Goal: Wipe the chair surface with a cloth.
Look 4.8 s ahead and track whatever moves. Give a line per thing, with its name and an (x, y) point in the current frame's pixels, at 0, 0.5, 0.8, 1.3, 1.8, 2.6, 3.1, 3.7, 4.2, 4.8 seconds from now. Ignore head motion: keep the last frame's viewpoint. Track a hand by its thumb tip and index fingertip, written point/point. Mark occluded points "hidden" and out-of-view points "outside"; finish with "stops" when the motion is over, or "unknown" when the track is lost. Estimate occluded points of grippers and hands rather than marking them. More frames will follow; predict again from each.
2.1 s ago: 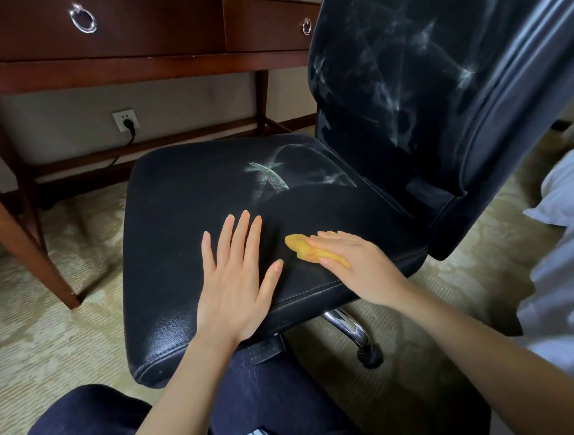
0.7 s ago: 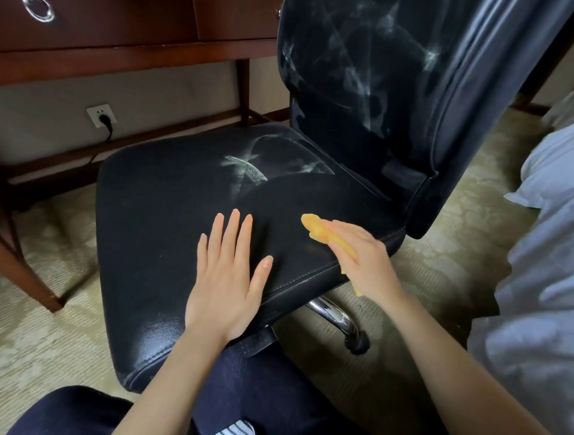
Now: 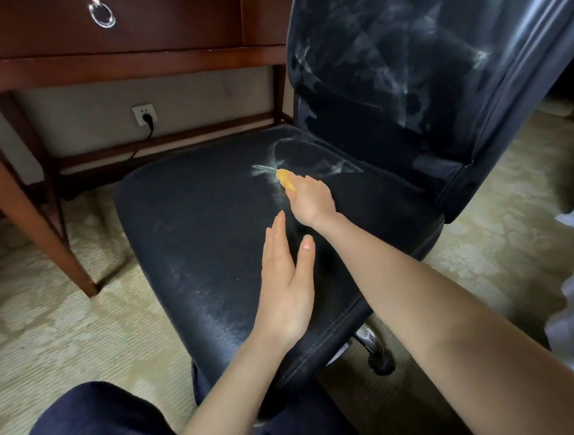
yellow cloth: (286, 179) (265, 231) (289, 230) (329, 178) (255, 165) (276, 209) (302, 163) (276, 192) (287, 226) (303, 228)
black leather swivel chair: (300, 197) (298, 200) (297, 199) (293, 194) (288, 184) (284, 182) (273, 181) (257, 182) (251, 187) (248, 183)
left hand: (307, 235)/(281, 203) (206, 225)/(189, 213) (215, 233)/(194, 220) (245, 245)/(214, 242) (265, 244)/(246, 281) (189, 198)/(178, 180) (190, 211)/(175, 191) (277, 271)/(245, 230) (247, 209)/(222, 179) (245, 214)/(220, 186)
right hand: (291, 186)/(286, 171) (280, 238)/(261, 218) (303, 236)/(283, 216) (327, 170)/(323, 176) (257, 169)/(252, 156) (290, 215)/(266, 200) (312, 168)/(302, 157) (288, 198)/(267, 185) (287, 233)/(271, 215) (294, 217)/(296, 212)

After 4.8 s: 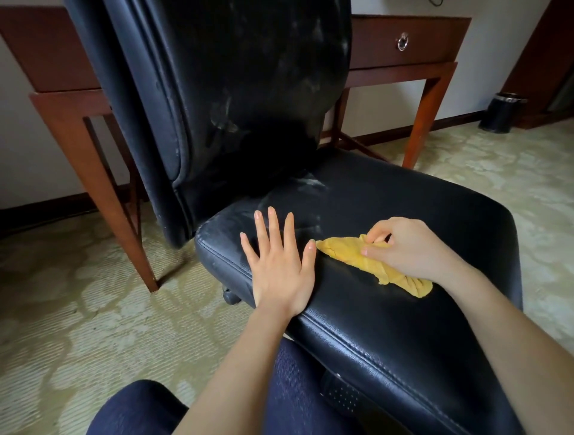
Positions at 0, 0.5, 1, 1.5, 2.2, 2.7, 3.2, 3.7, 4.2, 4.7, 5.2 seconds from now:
yellow cloth: (368, 261) (401, 171) (345, 226) (349, 212) (334, 259) (338, 183) (308, 184) (322, 248) (324, 182) (289, 169) (304, 221)
left hand: (311, 241)/(287, 208) (313, 243)/(287, 211) (312, 241)/(286, 209) (312, 239)/(286, 210) (307, 237)/(279, 208) (307, 236)/(279, 209) (305, 235)/(279, 210) stops
right hand: (359, 248)/(361, 243) (414, 137)/(402, 137) (348, 222)/(342, 215) (343, 215)/(343, 206) (326, 265)/(314, 256) (334, 182)/(340, 197) (310, 184)/(317, 197) (320, 256)/(309, 250) (324, 185)/(320, 182) (293, 170)/(293, 172) (309, 227)/(297, 221)

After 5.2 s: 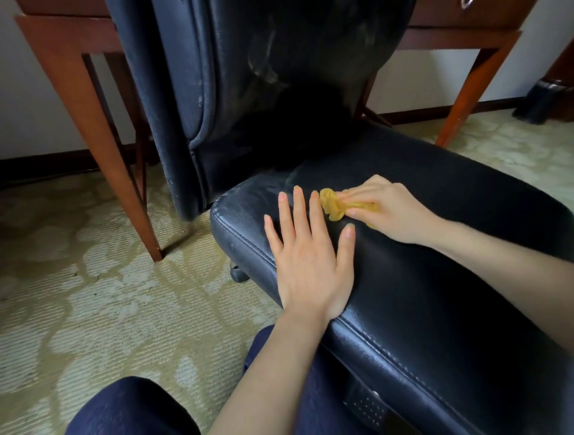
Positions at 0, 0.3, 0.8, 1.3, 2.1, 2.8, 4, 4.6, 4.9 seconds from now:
yellow cloth: (339, 204) (363, 270) (343, 191) (318, 227) (290, 223) (310, 148) (275, 228) (232, 182) (206, 230)
left hand: (347, 222)/(311, 186) (342, 224)/(308, 179) (334, 300)/(240, 221) (315, 328)/(244, 224) (306, 320)/(242, 222) (305, 318)/(239, 221) (293, 303)/(218, 231) (294, 301)/(219, 235) (290, 299)/(218, 232)
right hand: (345, 212)/(331, 204) (362, 270)/(344, 273) (350, 196)/(338, 200) (324, 235)/(312, 221) (297, 225)/(286, 215) (316, 146)/(315, 146) (282, 231)/(268, 221) (232, 182)/(230, 178) (201, 231)/(193, 231)

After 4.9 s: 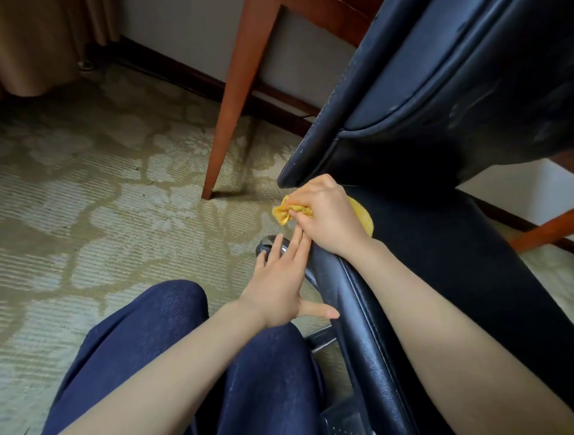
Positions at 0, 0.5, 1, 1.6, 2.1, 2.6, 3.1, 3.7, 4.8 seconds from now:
yellow cloth: (296, 211) (316, 271) (329, 326) (334, 198) (350, 347) (381, 412) (376, 222) (339, 198) outside
left hand: (342, 316)/(308, 220) (278, 241)/(291, 213) (281, 247)/(287, 212) (251, 237)/(259, 207) (302, 267)/(316, 230) (361, 312)/(362, 266) (335, 281)/(349, 238) (321, 280)/(346, 242) outside/(442, 352)
right hand: (292, 209)/(285, 205) (320, 289)/(311, 285) (336, 328)/(326, 329) (294, 204)/(293, 208) (347, 370)/(330, 364) (392, 419)/(362, 398) (382, 226)/(375, 216) (340, 210)/(332, 194) outside

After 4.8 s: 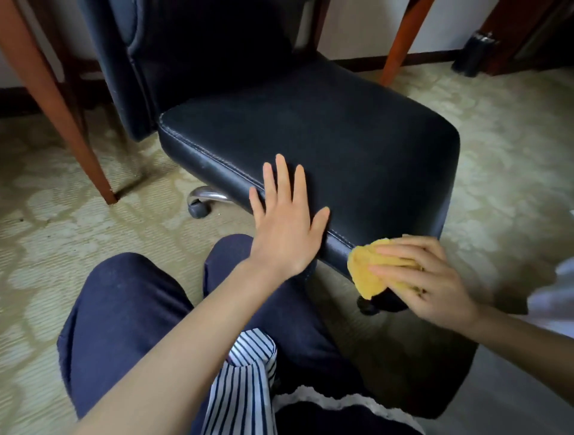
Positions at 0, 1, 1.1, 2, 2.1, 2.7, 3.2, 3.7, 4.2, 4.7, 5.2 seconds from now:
yellow cloth: (375, 267) (398, 201) (375, 211) (312, 118) (322, 106) (327, 78) (268, 109) (339, 95) (319, 71) (268, 70) (227, 93)
black leather swivel chair: (283, 117) (283, 115) (287, 113) (301, 114) stops
left hand: (322, 202)/(295, 160) (305, 186)/(274, 152) (290, 178)/(260, 147) (216, 142)/(203, 114) (217, 142)/(201, 113) (225, 98)/(214, 79) (220, 99)/(210, 80) (221, 104)/(207, 82) (217, 100)/(205, 76) (217, 102)/(206, 82) (217, 100)/(191, 76)
right hand: (384, 270)/(367, 260) (400, 210)/(393, 198) (382, 220)/(370, 210) (317, 119)/(304, 122) (326, 109)/(316, 110) (337, 82)/(334, 72) (277, 115)/(262, 111) (349, 99)/(331, 98) (318, 67)/(323, 68) (239, 58)/(239, 57) (214, 93)/(198, 95)

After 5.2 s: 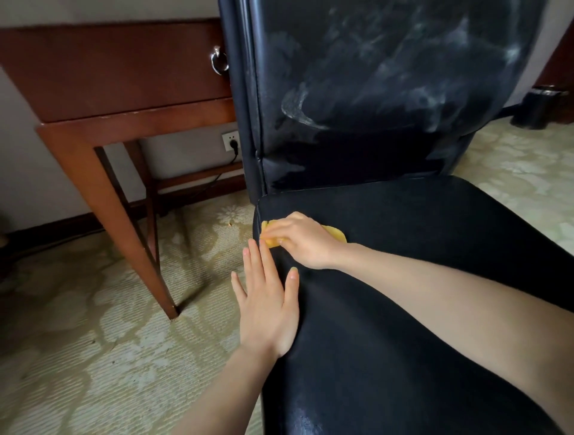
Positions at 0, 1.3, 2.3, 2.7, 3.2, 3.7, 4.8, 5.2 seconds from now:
yellow cloth: (291, 234) outside outside hidden hidden hidden hidden outside
black leather swivel chair: (372, 233) (352, 112) (340, 109) stops
left hand: (289, 272)/(257, 236) outside outside unknown
right hand: (279, 237)/(261, 239) outside outside unknown

